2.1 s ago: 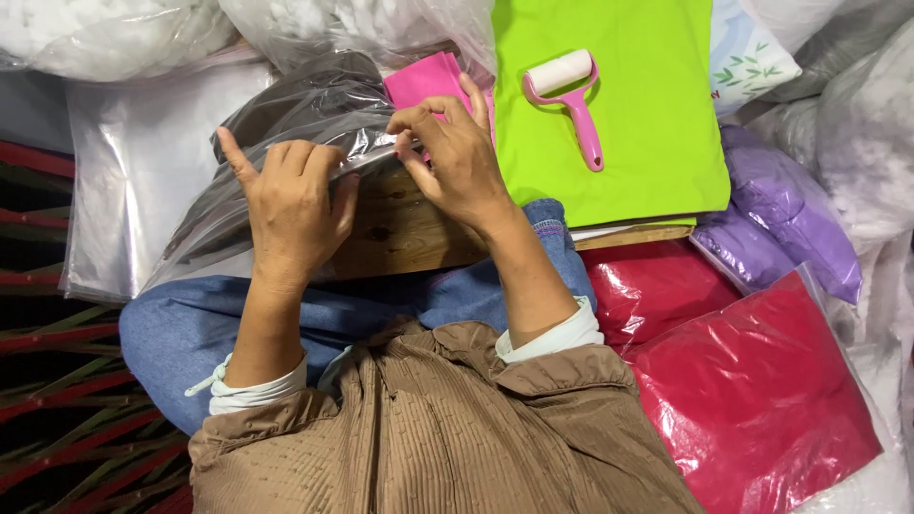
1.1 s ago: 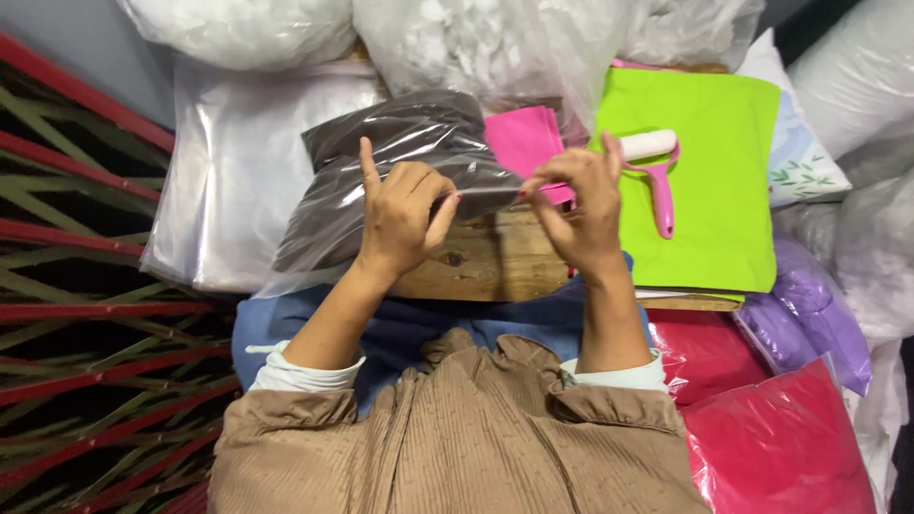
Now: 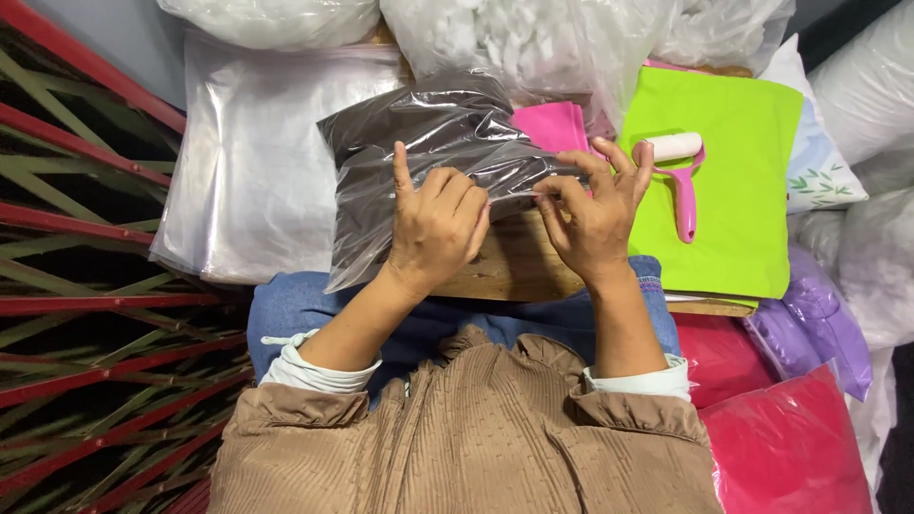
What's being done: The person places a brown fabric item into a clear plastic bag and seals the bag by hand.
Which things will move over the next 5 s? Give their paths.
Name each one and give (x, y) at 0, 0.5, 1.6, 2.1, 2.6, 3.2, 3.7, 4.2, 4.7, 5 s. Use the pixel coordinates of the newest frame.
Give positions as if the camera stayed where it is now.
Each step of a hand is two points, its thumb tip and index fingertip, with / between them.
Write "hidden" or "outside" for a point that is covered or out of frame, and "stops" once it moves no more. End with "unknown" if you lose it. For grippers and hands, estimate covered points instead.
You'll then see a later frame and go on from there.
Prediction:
clear plastic bag containing brown fabric: (431, 151) (435, 153) (462, 146) (473, 141) (488, 143) stops
left hand: (488, 199)/(481, 200) (482, 199)/(475, 207) (471, 198)/(469, 214) (484, 202)/(481, 208) (498, 215)/(501, 199) (503, 222)/(510, 207) (503, 227)/(511, 210) (513, 230)/(503, 225) (514, 231)/(507, 229) (519, 237)/(513, 224)
right hand: (535, 189)/(543, 191) (533, 188)/(544, 188) (517, 190)/(528, 191) (535, 181)/(547, 184) (539, 186)/(549, 183) (524, 208)/(533, 200) (522, 212)/(528, 210) (521, 216)/(527, 213) (511, 232)/(518, 220) (521, 224)/(527, 220)

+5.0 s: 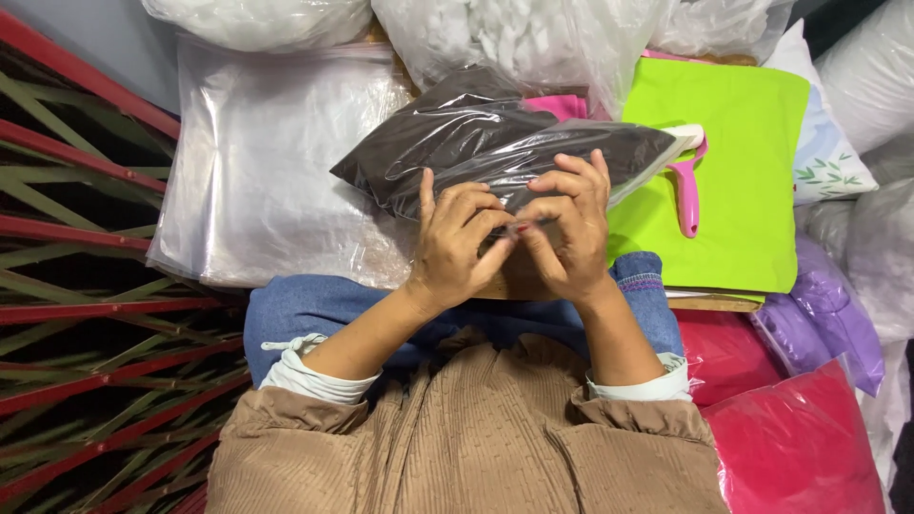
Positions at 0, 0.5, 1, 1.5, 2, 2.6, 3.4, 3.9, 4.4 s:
clear plastic bag containing brown fabric: (486, 140) (488, 143) (491, 139) (437, 139) (432, 141) (419, 148) (388, 173) (390, 170) (478, 139)
left hand: (516, 236)/(509, 223) (503, 229)/(496, 224) (446, 170)/(444, 177) (492, 190)/(486, 166) (446, 164)/(444, 171) (431, 160)/(425, 151) (510, 190)/(501, 190) (512, 190)/(505, 191) (432, 158)/(418, 166)
right hand: (516, 223)/(522, 219) (524, 212)/(529, 209) (551, 165)/(560, 168) (525, 168)/(537, 170) (615, 137)/(619, 144) (566, 163)/(571, 160) (503, 191)/(513, 191) (523, 184)/(525, 183) (681, 113)/(681, 113)

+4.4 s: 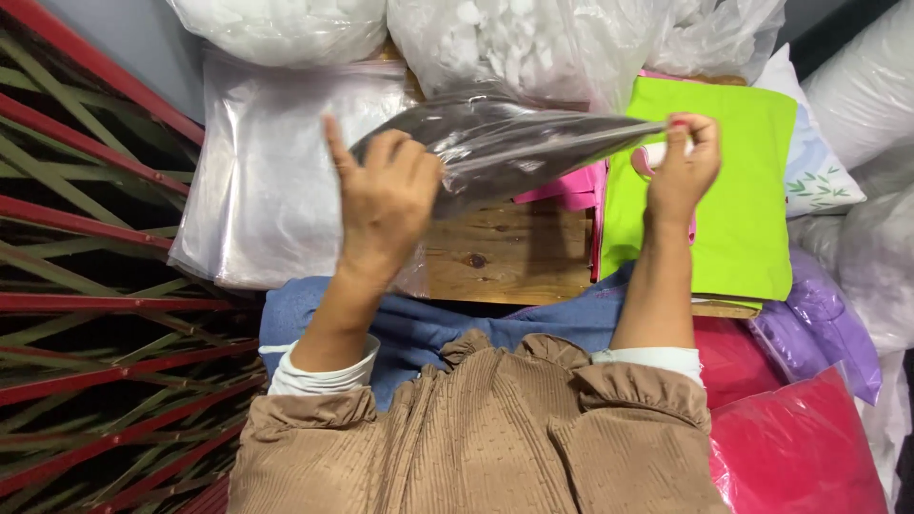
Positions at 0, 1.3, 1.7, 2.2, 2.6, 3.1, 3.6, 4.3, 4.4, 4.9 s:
clear plastic bag containing brown fabric: (486, 146) (501, 151) (500, 150) (501, 149) (502, 152) (504, 151) (501, 147) (483, 172) (476, 182) (490, 176)
left hand: (444, 160)/(431, 168) (530, 217)/(526, 210) (531, 218)/(525, 211) (520, 210)/(515, 215) (515, 210)/(514, 206) (524, 216)/(521, 214) (441, 157)/(446, 169) (439, 271)/(426, 183) (434, 255)/(415, 189) (329, 121)/(320, 133)
right hand: (676, 124)/(676, 124) (533, 200)/(536, 202) (523, 203)/(526, 205) (519, 206)/(529, 189) (522, 201)/(525, 196) (517, 207)/(524, 201) (557, 171)/(560, 174) (651, 138)/(650, 143) (642, 138)/(640, 144) outside/(860, 13)

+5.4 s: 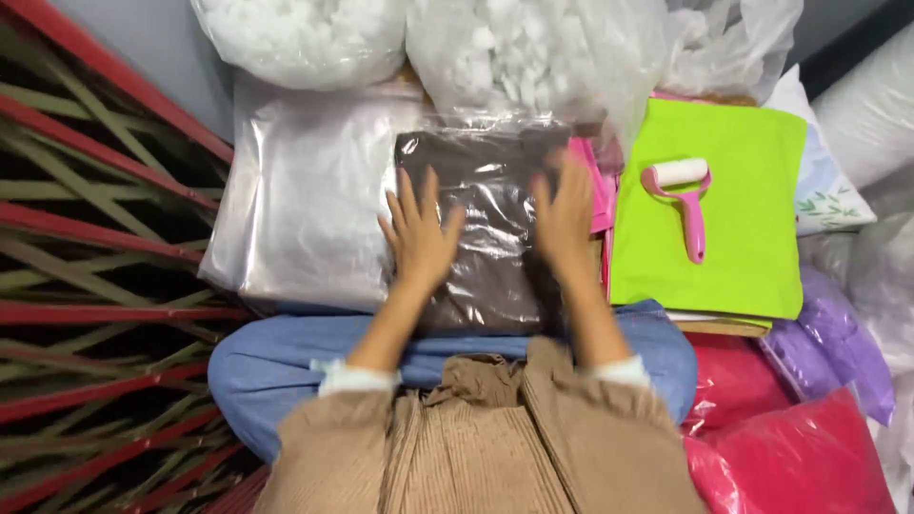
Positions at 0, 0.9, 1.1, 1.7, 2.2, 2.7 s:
clear plastic bag containing brown fabric: (483, 221) (475, 209) (475, 213) (475, 207) (567, 222) (863, 443)
left hand: (458, 207)/(428, 172) (474, 212)/(453, 176) (470, 189)/(448, 155) (443, 228)/(437, 197) (495, 277)/(495, 229) (814, 422)/(849, 402)
right hand: (538, 176)/(561, 153) (484, 212)/(503, 176) (480, 194)/(499, 159) (506, 226)/(511, 194) (591, 284)/(612, 254) (860, 503)/(912, 497)

